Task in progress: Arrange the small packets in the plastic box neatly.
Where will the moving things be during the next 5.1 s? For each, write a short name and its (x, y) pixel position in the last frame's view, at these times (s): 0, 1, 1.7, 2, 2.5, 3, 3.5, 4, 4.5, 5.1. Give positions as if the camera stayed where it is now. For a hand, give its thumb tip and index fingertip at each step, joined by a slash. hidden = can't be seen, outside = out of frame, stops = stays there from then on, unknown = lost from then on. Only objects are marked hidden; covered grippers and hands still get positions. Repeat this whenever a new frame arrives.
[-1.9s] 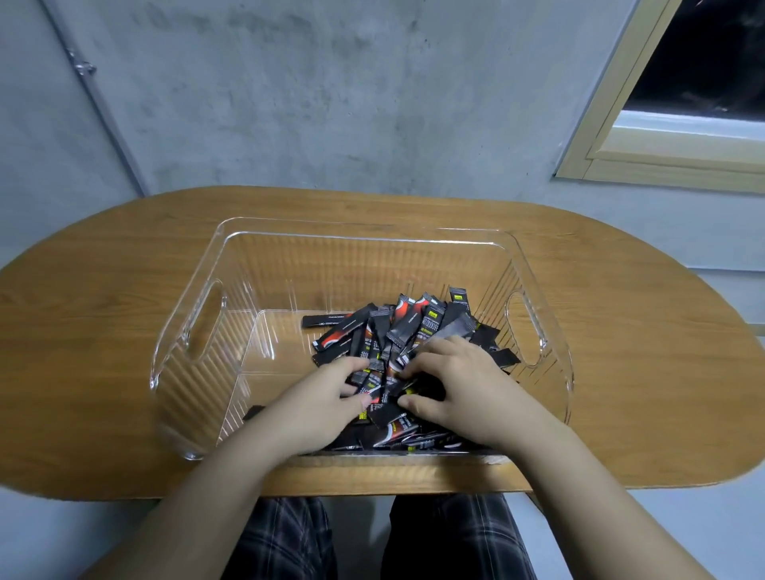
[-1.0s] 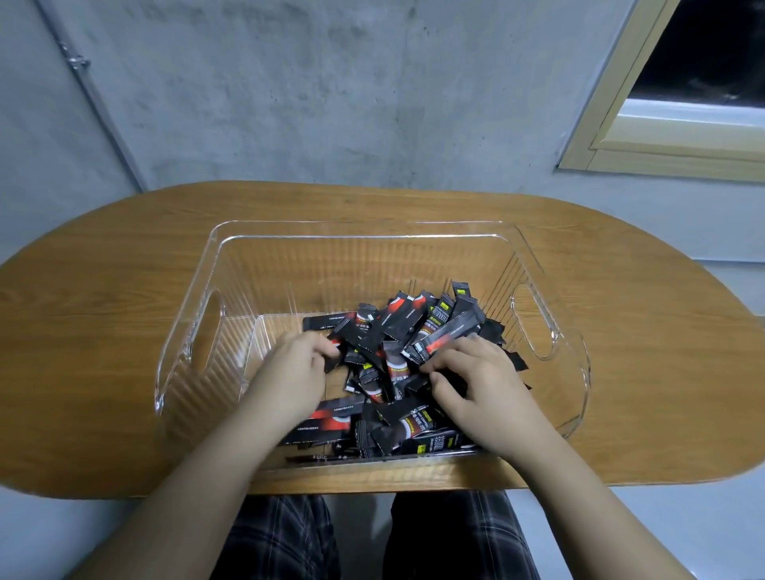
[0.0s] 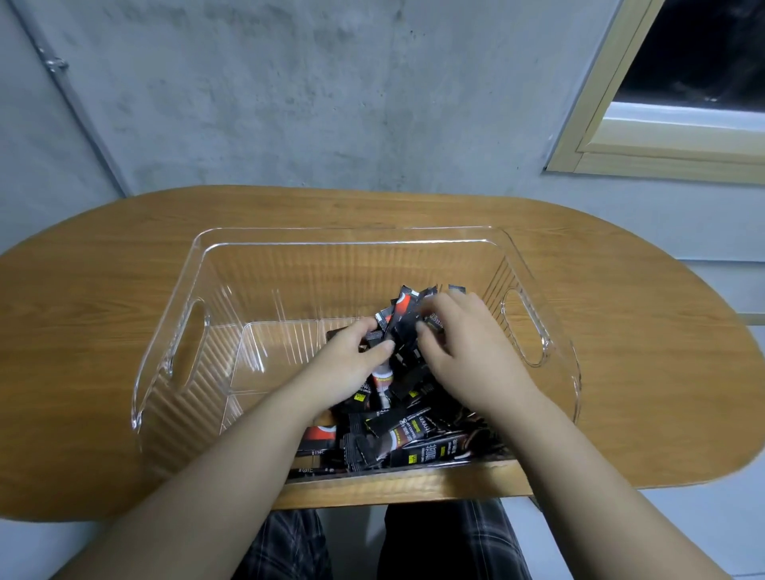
pile of black coffee packets: (424, 377) (425, 381) (438, 386) (446, 384) (443, 388) (443, 388) (441, 385) (448, 379) (452, 391) (452, 391)
black and red coffee packet: hidden (359, 325) (370, 327) (364, 325) (360, 326) (364, 324) (367, 331) (351, 343) (359, 338) (290, 329)
black coffee packet with cup picture: (382, 383) (343, 382) (343, 382) (343, 382) (343, 382) (343, 382) (342, 383) hidden hidden hidden
left hand: (393, 339)/(380, 315) (332, 356)/(334, 313) (322, 381)/(360, 325) (345, 376)/(353, 328) (347, 374)/(348, 326) (345, 366)/(347, 327) (343, 349)/(353, 320) (313, 331)/(325, 329) (353, 345)/(381, 332) (336, 386)/(346, 366)
right hand: (415, 320)/(414, 315) (360, 345)/(347, 345) (364, 355)/(387, 360) (359, 367)/(393, 358) (354, 390)/(357, 328) (363, 374)/(316, 347) (341, 411)/(361, 398) (376, 367)/(390, 366) (372, 374)/(374, 368) (371, 374)/(380, 367)

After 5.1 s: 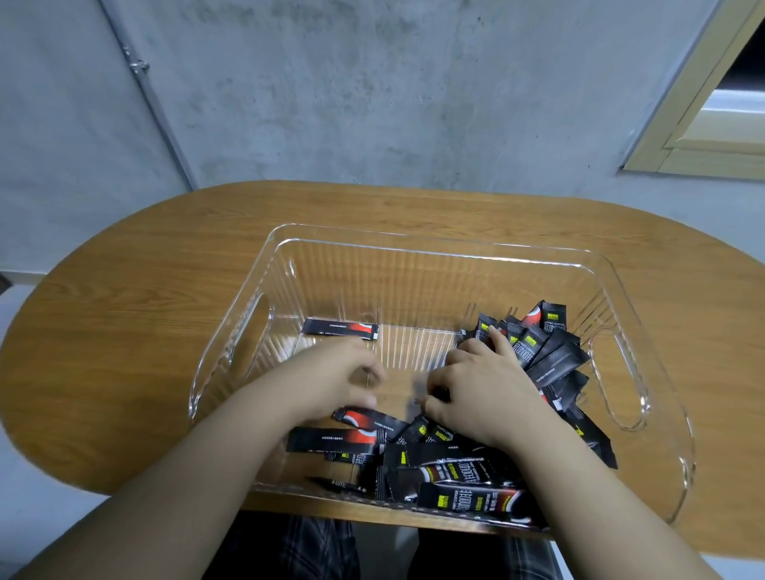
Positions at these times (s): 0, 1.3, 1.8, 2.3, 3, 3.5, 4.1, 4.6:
black coffee packet with cup picture: (371, 421) (371, 421) (371, 421) (371, 421) (371, 421) (361, 367) stops
black and red coffee packet: (332, 440) (332, 440) (332, 440) (332, 440) (332, 440) (303, 371) (311, 358) (311, 358)
black coffee packet with cup picture: hidden hidden hidden hidden (374, 438) (383, 426) (359, 394) (352, 408)
black and red coffee packet: hidden hidden hidden hidden hidden hidden (306, 458) (346, 461)
left hand: (377, 395)/(389, 374) (370, 475)/(389, 438) (366, 484)/(375, 455) (362, 487)/(368, 479) (378, 451)/(384, 422) (390, 422)/(398, 384) (353, 400)/(359, 374) (350, 435)/(354, 402)
right hand: (415, 387)/(424, 379) (413, 388)/(424, 382) (410, 390)/(421, 383) (410, 388)/(418, 382) (408, 390)/(419, 384) (412, 391)/(410, 387) (414, 384)/(416, 377) (414, 384)/(416, 378)

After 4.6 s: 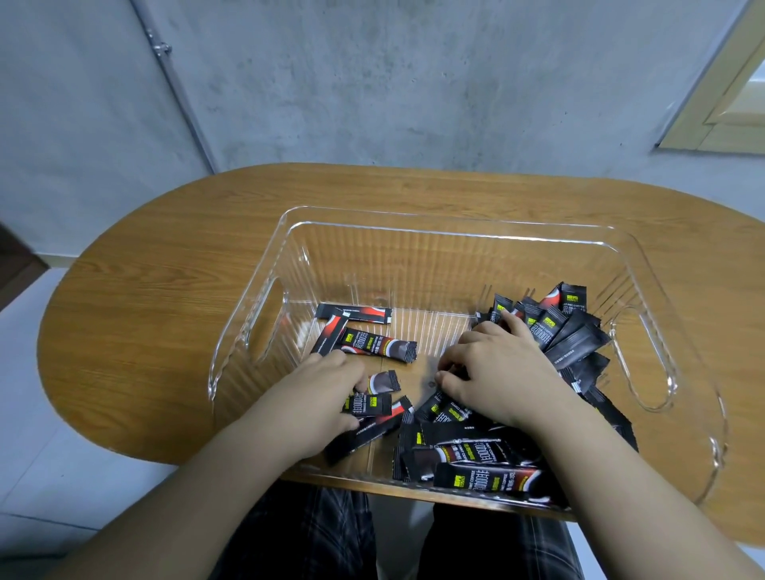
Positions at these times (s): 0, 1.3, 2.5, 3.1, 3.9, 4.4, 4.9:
black coffee packet with cup picture: (378, 344) (388, 336) (386, 346) (387, 339) (368, 328) (358, 323) (358, 323)
black and red coffee packet: (326, 338) hidden hidden hidden (366, 345) (338, 340) hidden
black coffee packet with cup picture: (371, 384) (388, 392) stops
left hand: (369, 411)/(372, 380) (376, 328)/(377, 328) (364, 320)/(375, 315) (376, 348)/(398, 338) (345, 340)/(367, 325) (414, 402)/(414, 388) (372, 366)/(397, 346)

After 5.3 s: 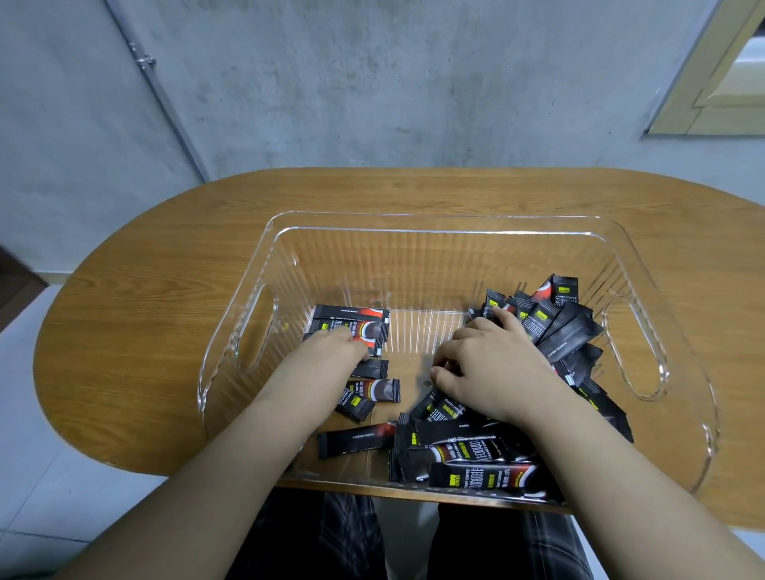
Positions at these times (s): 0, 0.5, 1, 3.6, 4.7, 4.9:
black coffee packet with yellow label: (354, 404) (354, 404) (354, 404) (360, 388) (359, 365) (359, 365)
black and red coffee packet: (365, 368) hidden hidden (341, 369) stops
left hand: (337, 362)/(365, 345) (395, 350)/(408, 320) (400, 351)/(397, 313) (304, 363)/(306, 368) (327, 357)/(361, 340) (334, 351)/(357, 334)

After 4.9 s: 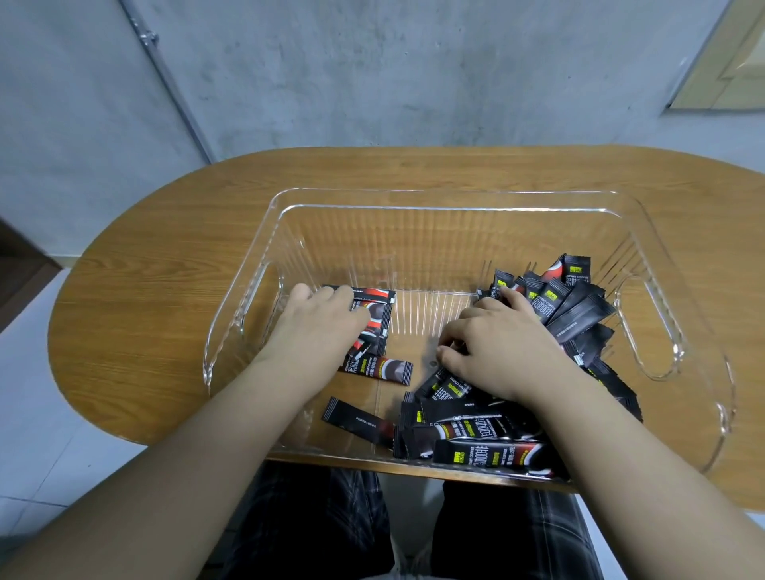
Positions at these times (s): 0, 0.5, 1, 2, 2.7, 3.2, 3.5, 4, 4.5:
black coffee packet with cup picture: (373, 367) (384, 368) (367, 368) (335, 360) stops
black coffee packet with yellow label: (365, 343) (372, 398) (358, 388) (356, 402) stops
black and red coffee packet: (360, 422) (360, 422) (360, 422) (360, 422) (363, 434) (358, 421) (364, 419) (362, 419) (344, 428)
left hand: (340, 330)/(363, 314) (385, 392)/(384, 349) (372, 373)/(399, 341) (365, 411)/(370, 378) (364, 436)/(359, 417) (350, 425)/(344, 421) (381, 436)/(403, 398) (386, 441)/(392, 420) (338, 395)/(349, 390)

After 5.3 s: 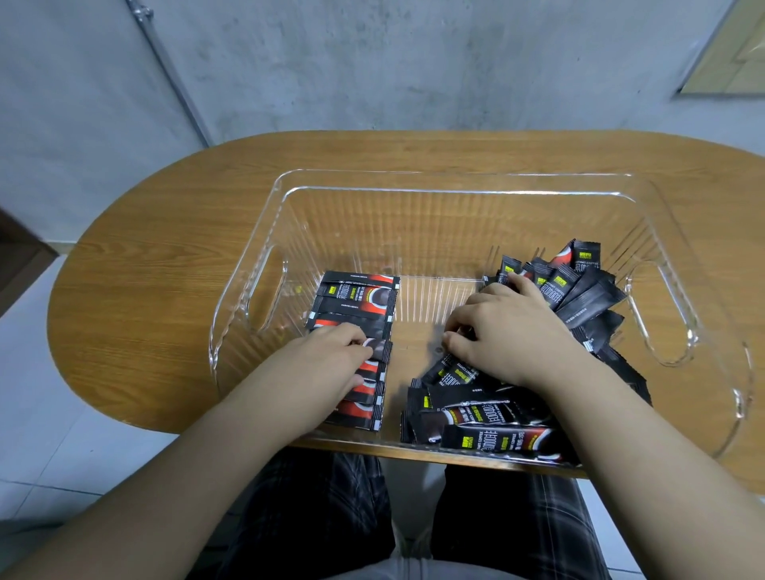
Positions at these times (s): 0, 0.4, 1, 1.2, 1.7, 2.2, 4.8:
black coffee packet with cup picture: (366, 348) (352, 341) (359, 340) (362, 339) (368, 338) (373, 338) (353, 338)
left hand: (372, 366)/(384, 339) (376, 377)/(387, 348) (365, 419)/(390, 328) (364, 406)/(382, 319) (357, 360)/(375, 309) (374, 379)/(392, 302) unknown
right hand: (440, 324)/(444, 324) (440, 325)/(444, 325) (441, 324)/(443, 325) (440, 324)/(442, 325) (440, 325)/(445, 326) (440, 323)/(444, 324) (440, 306)/(451, 332)

